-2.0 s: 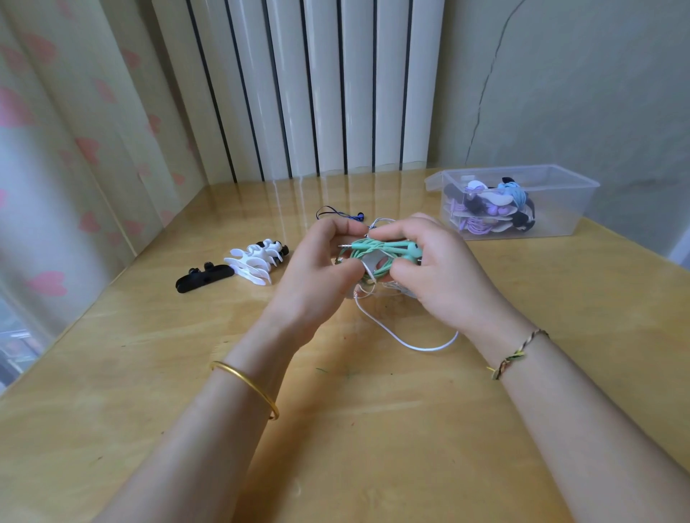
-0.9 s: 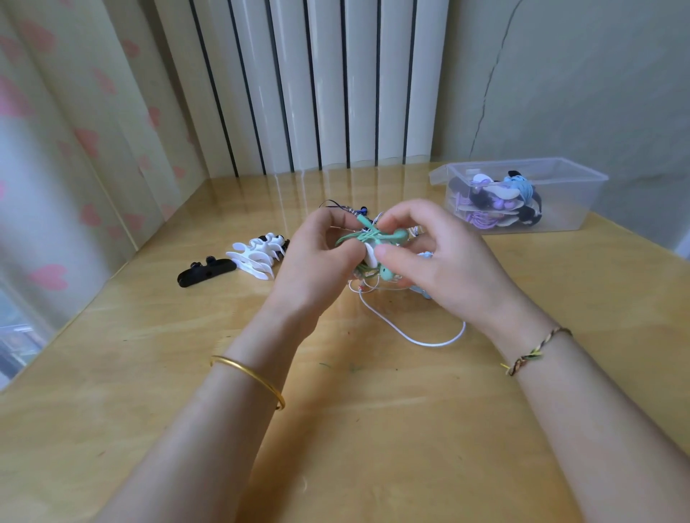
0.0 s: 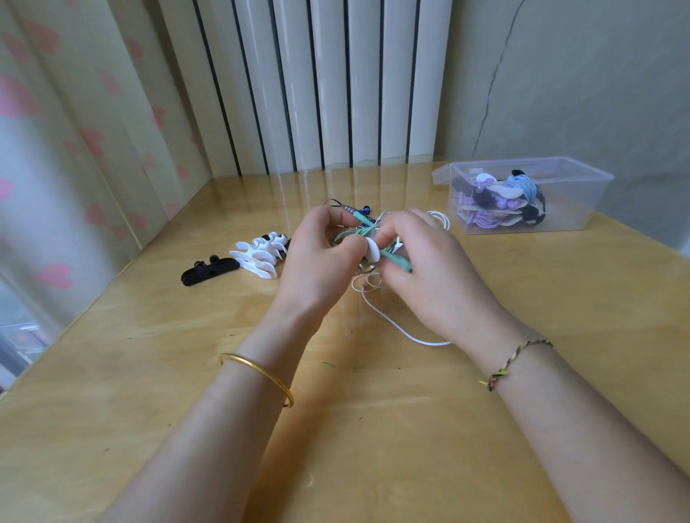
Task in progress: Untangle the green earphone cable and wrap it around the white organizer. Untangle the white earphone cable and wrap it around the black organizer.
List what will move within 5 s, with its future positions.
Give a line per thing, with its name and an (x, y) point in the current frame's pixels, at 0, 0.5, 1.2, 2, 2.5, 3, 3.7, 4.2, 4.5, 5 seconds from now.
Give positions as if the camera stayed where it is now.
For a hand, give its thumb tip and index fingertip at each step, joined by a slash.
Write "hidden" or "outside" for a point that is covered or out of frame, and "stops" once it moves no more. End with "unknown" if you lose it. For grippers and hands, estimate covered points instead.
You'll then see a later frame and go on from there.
green earphones: (372, 237) (379, 242) (385, 237) (388, 254) (443, 219) (516, 200) (552, 174) (561, 189) (568, 201) (568, 201)
white cable organizer: (372, 250) (384, 255) (390, 246) (390, 241) (443, 200) (513, 192) (542, 171) (552, 185) (560, 196) (560, 196)
white earphones with pink and blue buds: (425, 283) (425, 283) (425, 283) (425, 283) (425, 283) (425, 283) (425, 283) (425, 283) (425, 283) (438, 250)
left hand: (356, 248)/(362, 224) (360, 250)/(368, 226) (385, 240)/(377, 216) (369, 248)/(388, 210) (429, 165)/(436, 185) (483, 158)/(492, 167) (497, 154)/(513, 150) (475, 144)/(487, 134) (421, 222)/(438, 214) (445, 265)/(437, 239)
right hand: (381, 260)/(373, 242) (402, 232)/(383, 226) (404, 226)/(397, 223) (400, 224)/(398, 252) (462, 180)/(481, 186) (556, 173)/(567, 160) (571, 161)/(578, 158) (571, 146)/(568, 159) (460, 242)/(483, 263) (465, 237)/(462, 242)

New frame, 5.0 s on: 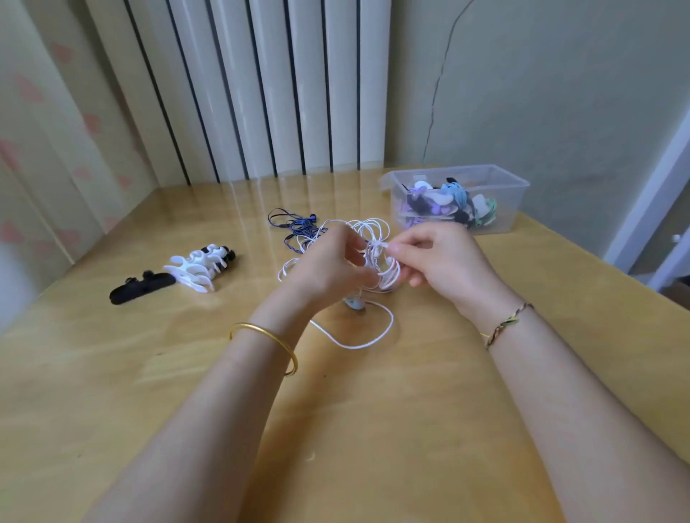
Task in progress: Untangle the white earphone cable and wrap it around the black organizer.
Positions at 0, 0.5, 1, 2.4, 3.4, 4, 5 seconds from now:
white earphones with pink and blue buds: (374, 257) (422, 233) (413, 230) (434, 257) (442, 245) (426, 250) (473, 263)
left hand: (373, 273)/(366, 248) (373, 272)/(361, 258) (376, 217)/(374, 214) (371, 283)/(358, 281) (345, 232)/(345, 236) (339, 192)/(349, 198) (464, 202)/(462, 240)
right hand: (389, 245)/(386, 251) (442, 207)/(440, 207) (437, 226)/(438, 225) (436, 198)/(421, 193) (468, 197)/(469, 211) (422, 239)/(445, 250) (468, 218)/(454, 189)

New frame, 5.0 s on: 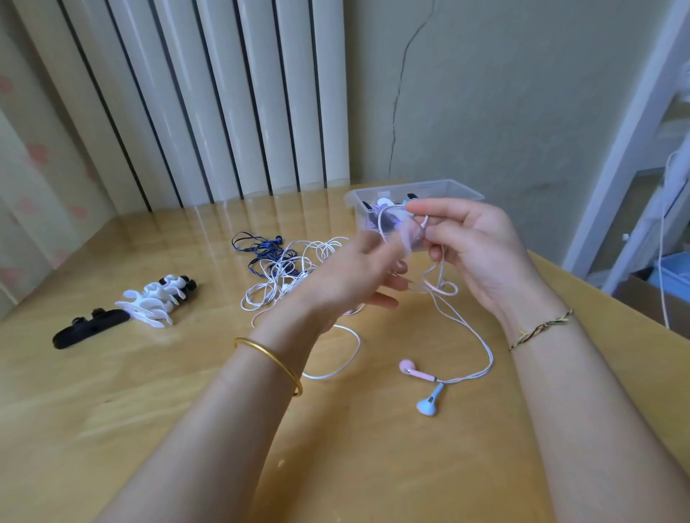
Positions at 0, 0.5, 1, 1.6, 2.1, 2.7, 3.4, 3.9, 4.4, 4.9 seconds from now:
white earphones with pink and blue buds: (433, 278) (389, 275) (413, 271) (417, 336) (401, 341) (381, 357) stops
left hand: (414, 223)/(417, 258) (274, 177)/(350, 209) (406, 241)/(416, 273) (440, 247)/(402, 282) (359, 232)/(371, 246) (372, 274)/(385, 286) (394, 233)/(389, 243) (361, 226)/(375, 239) (388, 224)/(409, 214) (353, 216)/(354, 203)
right hand: (422, 236)/(406, 209) (447, 259)/(434, 249) (451, 240)/(454, 222) (427, 217)/(428, 188) (419, 229)/(424, 203) (453, 215)/(455, 203) (416, 222)/(402, 215) (378, 230)/(371, 208) (413, 219)/(392, 224) (352, 264)/(358, 284)

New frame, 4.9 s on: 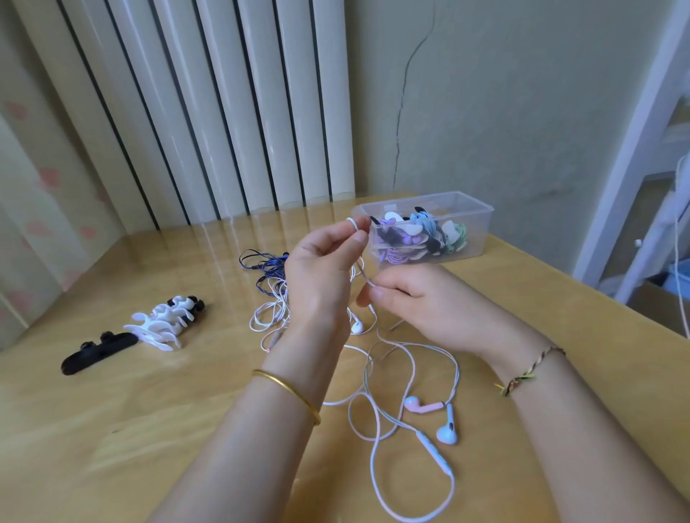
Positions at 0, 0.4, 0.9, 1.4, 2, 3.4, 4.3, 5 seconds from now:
white earphones with pink and blue buds: (397, 377) (401, 376) (398, 379) (402, 384) (403, 385) (408, 357) (433, 354) (442, 342)
left hand: (364, 235)/(364, 222) (376, 252)/(398, 260) (361, 218)/(370, 209) (381, 251)/(396, 272) (368, 236)/(382, 245) (353, 210)/(364, 213) (359, 217)/(376, 219) (377, 251)/(386, 273)
right hand: (364, 285)/(370, 304) (408, 236)/(402, 244) (382, 269)/(397, 295) (412, 243)/(409, 254) (382, 265)/(379, 279) (384, 260)/(374, 276) (397, 250)/(388, 269) (420, 230)/(407, 245)

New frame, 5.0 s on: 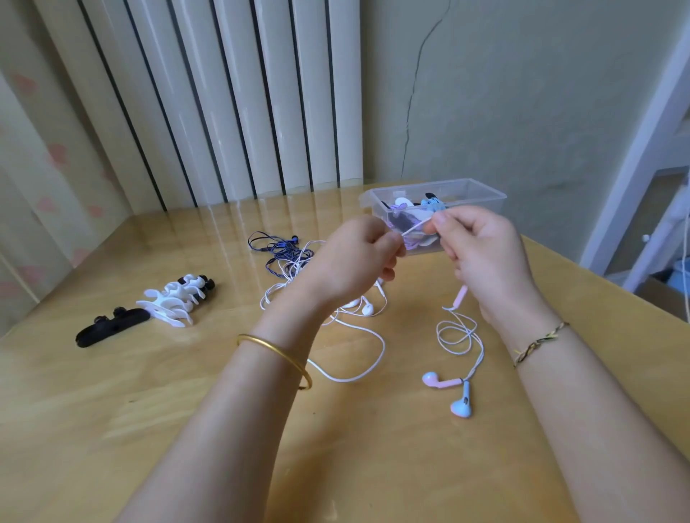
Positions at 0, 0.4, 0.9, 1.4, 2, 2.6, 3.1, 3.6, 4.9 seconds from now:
white earphones with pink and blue buds: (455, 324) (445, 331) (413, 235) (383, 226) (409, 232) (370, 225) (386, 263) (387, 245) (378, 235)
left hand: (393, 232)/(401, 255) (353, 202)/(375, 199) (396, 238)/(396, 258) (378, 213)/(394, 207) (396, 246)/(393, 263) (369, 206)/(383, 209) (392, 234)/(401, 263) (387, 224)/(399, 234) (358, 212)/(369, 240)
right hand: (436, 212)/(423, 227) (381, 259)/(378, 282) (433, 219)/(423, 218) (403, 246)/(393, 263) (438, 212)/(426, 228) (383, 267)/(374, 288) (402, 240)/(404, 238) (408, 229)/(403, 227) (378, 249)/(365, 255)

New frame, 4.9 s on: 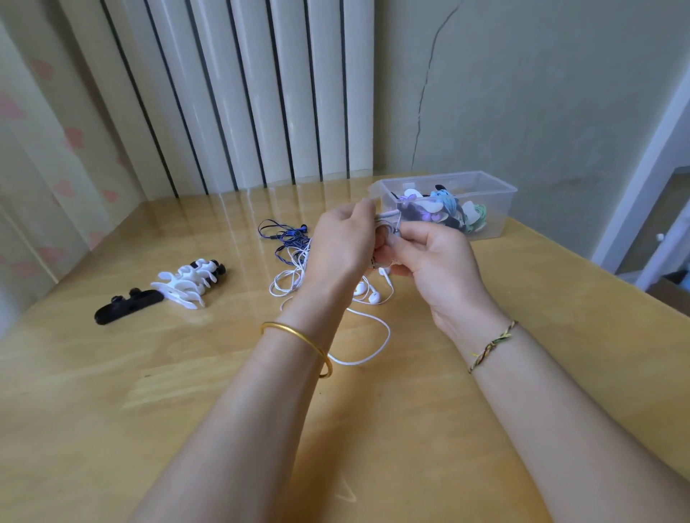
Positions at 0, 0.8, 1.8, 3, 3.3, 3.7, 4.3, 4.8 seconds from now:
white earphones with pink and blue buds: (387, 223) (255, 245) (256, 258) (317, 256) (321, 256) (319, 254) (336, 246) (336, 251)
black cable organizer: (128, 306) (128, 306) (197, 321) (271, 330) (274, 327) (283, 277) (303, 264) (308, 264)
left hand: (368, 200)/(378, 228) (218, 227)/(239, 239) (187, 320)/(189, 292) (278, 337)/(266, 308) (283, 334)/(276, 301) (291, 277)/(287, 270) (325, 260)/(325, 253) (320, 264)/(329, 253)
right hand: (386, 238)/(374, 243) (267, 239)/(255, 247) (263, 258)/(259, 269) (322, 254)/(318, 262) (325, 257)/(321, 263) (323, 254)/(318, 262) (338, 245)/(333, 251) (333, 257)/(337, 264)

